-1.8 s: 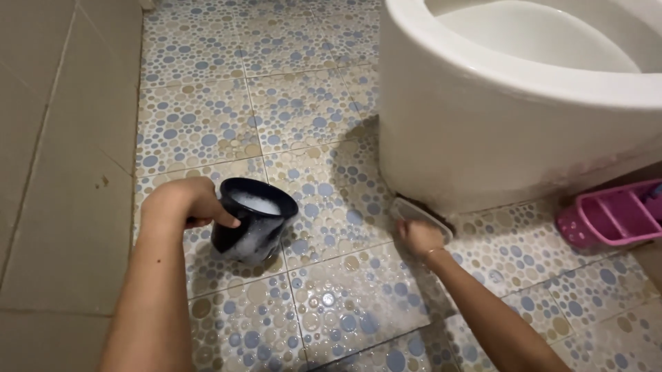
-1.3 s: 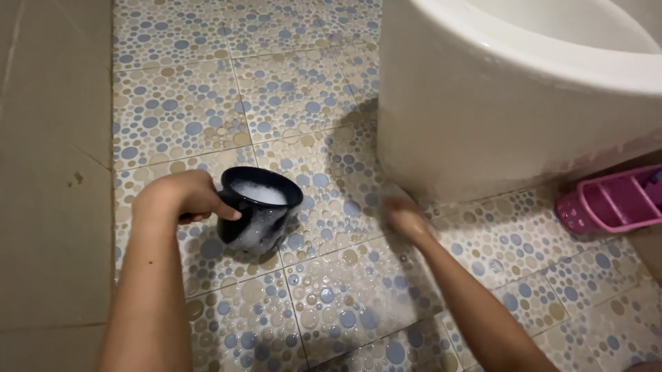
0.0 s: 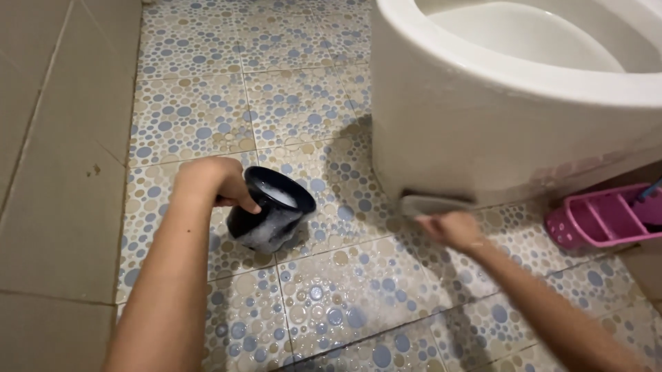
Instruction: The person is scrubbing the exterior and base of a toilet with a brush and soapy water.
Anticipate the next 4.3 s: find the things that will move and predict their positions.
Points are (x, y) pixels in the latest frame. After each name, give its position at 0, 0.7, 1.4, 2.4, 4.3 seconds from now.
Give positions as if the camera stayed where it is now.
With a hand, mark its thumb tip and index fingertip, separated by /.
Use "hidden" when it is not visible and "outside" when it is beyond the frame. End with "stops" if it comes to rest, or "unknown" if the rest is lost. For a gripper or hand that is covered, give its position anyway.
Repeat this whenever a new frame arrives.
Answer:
white hand scrub brush with dark bristles: (437, 205) (387, 193) (380, 144) hidden hidden
black water dipper with soap suds: (273, 207) (265, 209) (254, 213) (183, 215) outside
left hand: (253, 215)/(226, 206) (252, 214)/(230, 205) (241, 216)/(219, 209) (281, 202)/(271, 200) outside
right hand: (423, 225)/(435, 234) (358, 199)/(361, 196) (360, 145)/(366, 158) (434, 286)/(438, 319) outside

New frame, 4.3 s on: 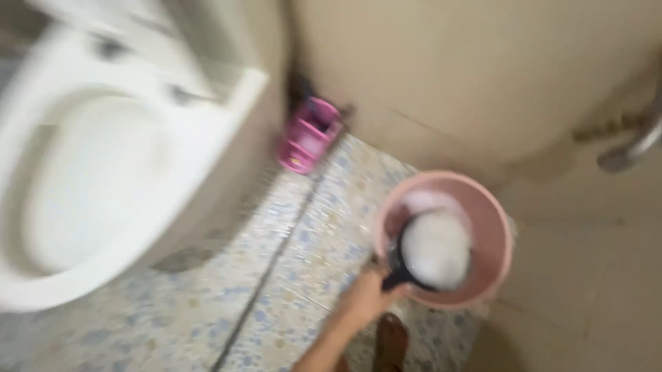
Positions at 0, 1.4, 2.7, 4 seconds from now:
black water dipper with soap suds: (433, 251) outside outside outside
left hand: (409, 287)/(391, 280) outside outside outside
right hand: (331, 347)/(324, 358) outside outside outside

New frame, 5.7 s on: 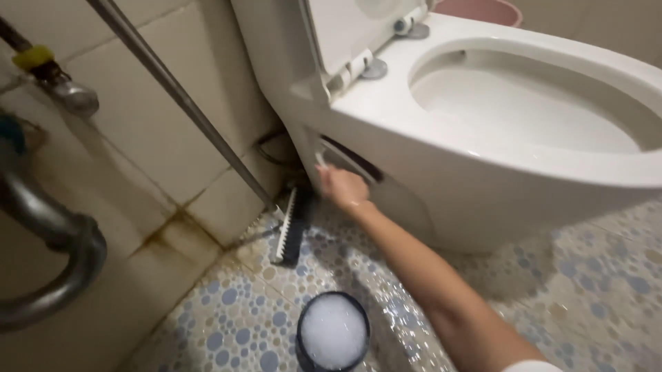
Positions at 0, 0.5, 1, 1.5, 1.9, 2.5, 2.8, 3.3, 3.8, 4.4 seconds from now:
white hand scrub brush with dark bristles: (348, 161) (382, 209) (364, 183) (402, 233) (361, 210) (470, 273) (404, 229) (426, 226) (430, 212) (357, 139)
black water dipper with soap suds: hidden hidden (335, 300) (325, 265) (331, 273) (335, 267) (334, 269) (336, 261) (339, 264) (332, 281)
right hand: (321, 170)/(330, 179) (358, 223)/(360, 226) (344, 188)/(348, 198) (383, 234)/(384, 242) (349, 217)/(350, 217) (441, 269)/(447, 279) (386, 234)/(390, 235) (403, 231)/(407, 238) (407, 223)/(411, 228) (335, 147)/(345, 156)

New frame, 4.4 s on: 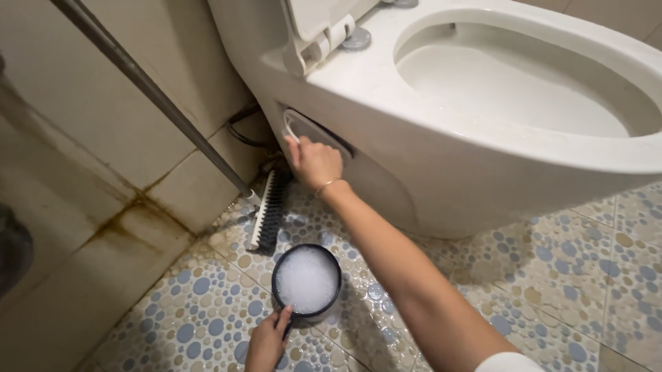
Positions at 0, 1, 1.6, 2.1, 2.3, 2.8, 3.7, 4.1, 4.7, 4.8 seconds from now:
white hand scrub brush with dark bristles: (317, 133) (403, 213) (326, 194) (324, 183) (325, 196) (312, 185) (352, 166) (457, 175) (338, 133) (368, 122)
black water dipper with soap suds: (306, 282) (328, 183) (288, 305) (290, 302) (288, 302) (285, 298) (306, 297) (299, 282) (264, 299) (265, 293)
left hand: (291, 315)/(286, 317) (321, 201)/(315, 218) (284, 348)/(282, 345) (287, 340)/(281, 335) (285, 346)/(277, 338) (283, 345)/(281, 338) (301, 330)/(299, 342) (285, 311)/(287, 307) (260, 345)/(263, 341) (258, 347)/(263, 358)
right hand: (293, 143)/(306, 152) (377, 216)/(389, 224) (305, 208)/(311, 214) (306, 193)/(311, 201) (302, 202)/(311, 209) (295, 190)/(301, 195) (337, 179)/(339, 179) (434, 194)/(430, 192) (312, 135)/(318, 148) (359, 139)/(360, 148)

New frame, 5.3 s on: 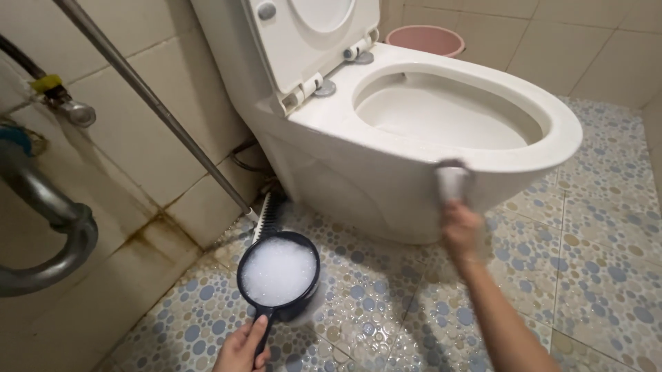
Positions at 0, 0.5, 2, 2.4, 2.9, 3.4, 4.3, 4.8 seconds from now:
white hand scrub brush with dark bristles: (453, 184) (308, 154) (463, 201) (389, 224) (322, 181) (387, 246) (400, 245) (398, 249)
black water dipper with soap suds: (278, 275) (237, 296) (391, 257) (328, 231) (253, 211) (295, 204) (267, 208) (289, 203)
left hand: (264, 321)/(269, 333) (235, 333)/(242, 332) (334, 259)/(330, 276) (308, 242)/(308, 259) (260, 229)/(262, 244) (306, 225)/(306, 243) (263, 229)/(265, 242) (282, 230)/(281, 243)
right hand: (451, 204)/(443, 211) (287, 163)/(298, 175) (440, 223)/(452, 234) (369, 241)/(377, 245) (306, 194)/(311, 200) (363, 245)/(371, 256) (375, 251)/(381, 256) (382, 258)/(384, 260)

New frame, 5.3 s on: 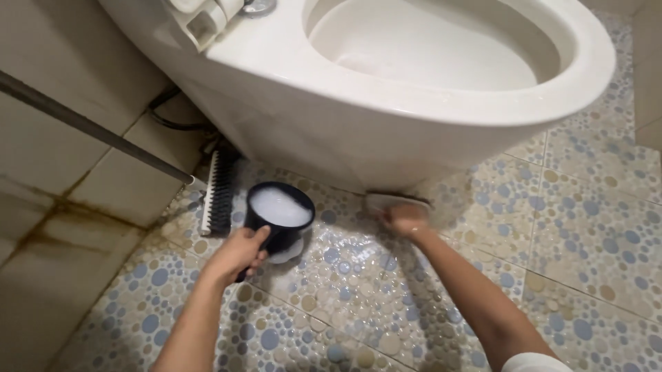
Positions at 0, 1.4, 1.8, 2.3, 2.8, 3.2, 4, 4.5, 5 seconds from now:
white hand scrub brush with dark bristles: (398, 204) (424, 156) (407, 142) (496, 149) (346, 165) (381, 137) (466, 142) (369, 155) (491, 125)
black water dipper with soap suds: (279, 214) (293, 265) stops
left hand: (266, 230)/(262, 245) (391, 159)/(393, 173) (400, 138)/(397, 153) (564, 159)/(540, 165) (312, 168)/(322, 173) (346, 139)/(362, 148) (492, 155)/(470, 159) (351, 159)/(356, 166) (443, 141)/(458, 137)
right hand: (382, 219)/(390, 220) (406, 195)/(412, 191) (402, 174)/(394, 149) (448, 162)/(448, 155) (341, 194)/(333, 184) (373, 170)/(374, 167) (382, 185)/(379, 174) (359, 186)/(359, 184) (479, 152)/(481, 161)

